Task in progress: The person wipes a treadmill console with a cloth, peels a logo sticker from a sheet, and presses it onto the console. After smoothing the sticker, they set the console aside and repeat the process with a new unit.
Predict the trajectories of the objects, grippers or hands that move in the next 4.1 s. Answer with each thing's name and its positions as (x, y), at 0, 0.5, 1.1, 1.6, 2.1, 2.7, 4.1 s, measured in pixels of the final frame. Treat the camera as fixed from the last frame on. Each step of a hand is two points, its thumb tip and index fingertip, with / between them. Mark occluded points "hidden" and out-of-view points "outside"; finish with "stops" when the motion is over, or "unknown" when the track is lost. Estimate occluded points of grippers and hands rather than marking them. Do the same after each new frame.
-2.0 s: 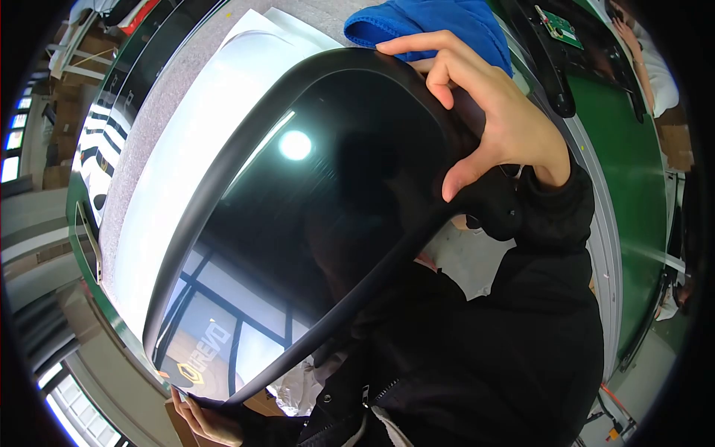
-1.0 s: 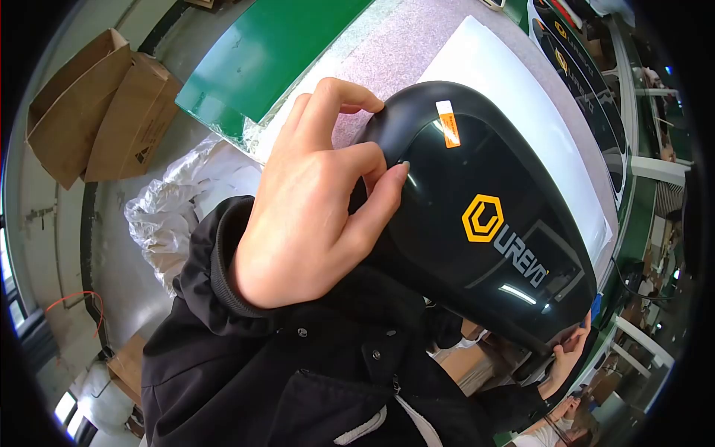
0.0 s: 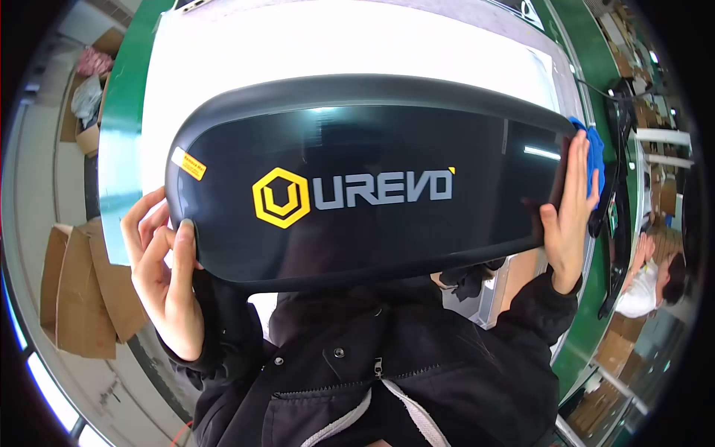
black treadmill console with UREVO logo: (380, 184) (412, 189) (423, 187) (317, 217) (288, 241) (330, 238) (536, 217)
left hand: (182, 229)/(193, 236) (183, 227)/(199, 244) (184, 226)/(195, 253) (194, 227)/(192, 247) (191, 225)/(190, 230) (133, 277)/(144, 239) (208, 251)/(164, 185)
right hand: (542, 205)/(581, 138) (387, 254)/(469, 111) (277, 292)/(334, 131) (426, 191)/(505, 108) (234, 172)/(267, 86) (126, 271)/(104, 207) (599, 206)/(601, 195)

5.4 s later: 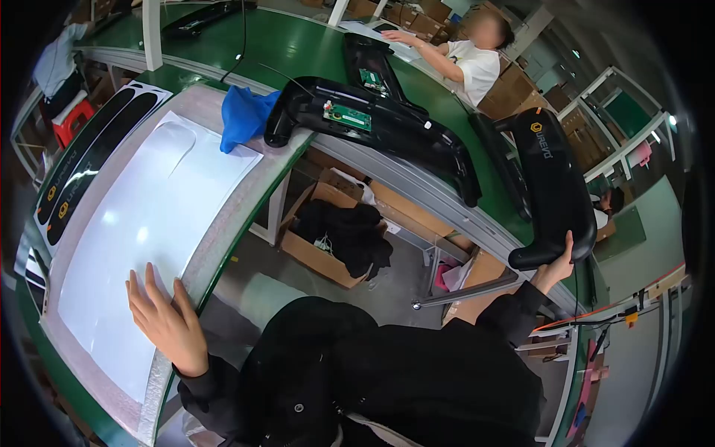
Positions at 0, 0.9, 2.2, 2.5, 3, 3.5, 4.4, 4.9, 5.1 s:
black treadmill console with UREVO logo: (553, 179) (487, 143) (477, 173) stops
black treadmill console with digit display: (374, 125) (374, 125) (372, 121) (357, 89) (446, 47) (101, 203) (138, 267) (134, 275) (126, 279)
blue cloth: (246, 115) (246, 115) (246, 115) (246, 115) (246, 115) (238, 115) (224, 115) (188, 143) (132, 201)
left hand: (170, 285)/(149, 268) (170, 281)/(149, 267) (169, 282)/(146, 268) (165, 285)/(141, 272) (196, 286)/(145, 264) (106, 407)/(89, 385) (102, 401)/(106, 415) (134, 406)/(85, 390) (132, 407)/(84, 393)
right hand: (570, 232)/(569, 234) (515, 175)/(511, 176) (368, 144)/(378, 138) (379, 106)/(392, 107) (549, 84)/(529, 56) (170, 181)/(133, 179) (233, 112)/(236, 96) (205, 142)/(204, 122) (140, 229)/(142, 204)

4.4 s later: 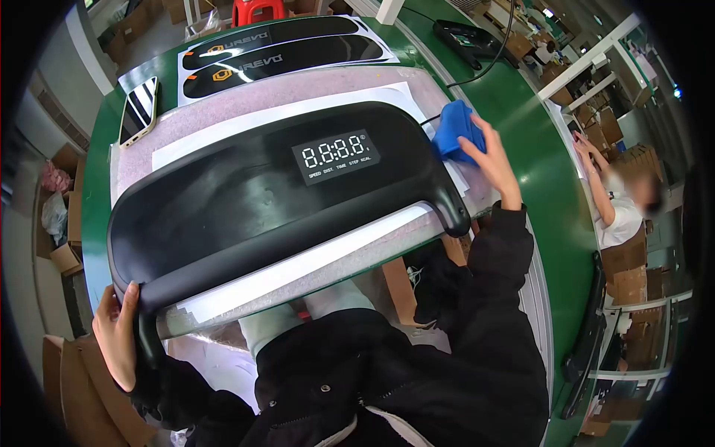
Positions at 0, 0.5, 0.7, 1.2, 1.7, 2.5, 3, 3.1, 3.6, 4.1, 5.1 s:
black treadmill console with digit display: (279, 196) (269, 202) (253, 199) (267, 201) (263, 204) (277, 202) stops
blue cloth: (458, 132) (435, 139) (353, 145) (141, 246) (234, 194) (470, 159) (470, 147) (470, 146) (474, 159) stops
black UREVO logo sticker: (281, 61) (281, 61) (281, 61) (281, 61) (281, 61) (281, 61) (281, 61) (282, 59) (300, 32) (466, 27) (489, 85)
white sticker backing sheet: (279, 47) (279, 47) (279, 47) (279, 47) (279, 47) (279, 47) (279, 47) (278, 46) (270, 32) (274, 43) hidden
left hand: (129, 283)/(118, 288) (171, 321)/(115, 256) (164, 315)/(111, 258) (163, 321)/(119, 265) (163, 320)/(115, 257) (149, 301)/(103, 228) (206, 91)/(180, 102) (196, 90)/(179, 98) (270, 16)/(281, 16) (184, 122)/(185, 121) unknown
right hand: (470, 138)/(477, 124) (452, 155)/(461, 135) (335, 180)/(350, 155) (174, 305)/(138, 260) (227, 251)/(217, 189) (481, 159)/(496, 140) (463, 162)/(472, 139) (463, 163)/(472, 139) (355, 39)/(366, 25) (548, 58)/(541, 57) (452, 144)/(517, 145)

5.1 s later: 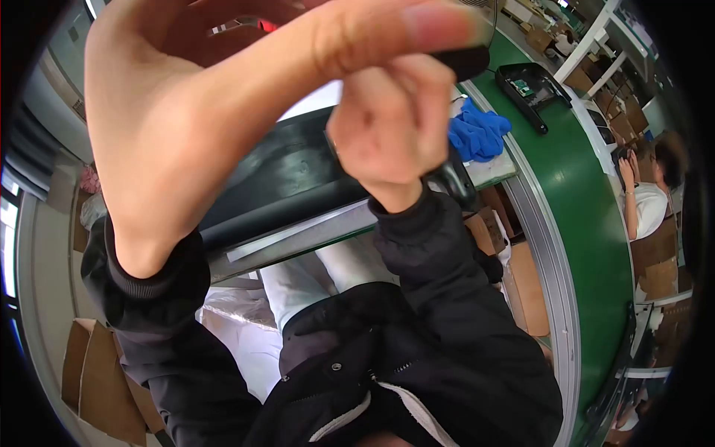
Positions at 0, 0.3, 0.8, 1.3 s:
black UREVO logo sticker: (464, 58) (304, 41) (294, 35) (290, 74)
left hand: (324, 3)/outside (127, 73)/(129, 60) (58, 164)/(58, 150) (67, 204)/(75, 198)
right hand: (355, 62)/(360, 45) (276, 185)/(261, 131) (518, 152)/(544, 143) (529, 98)/(525, 86)

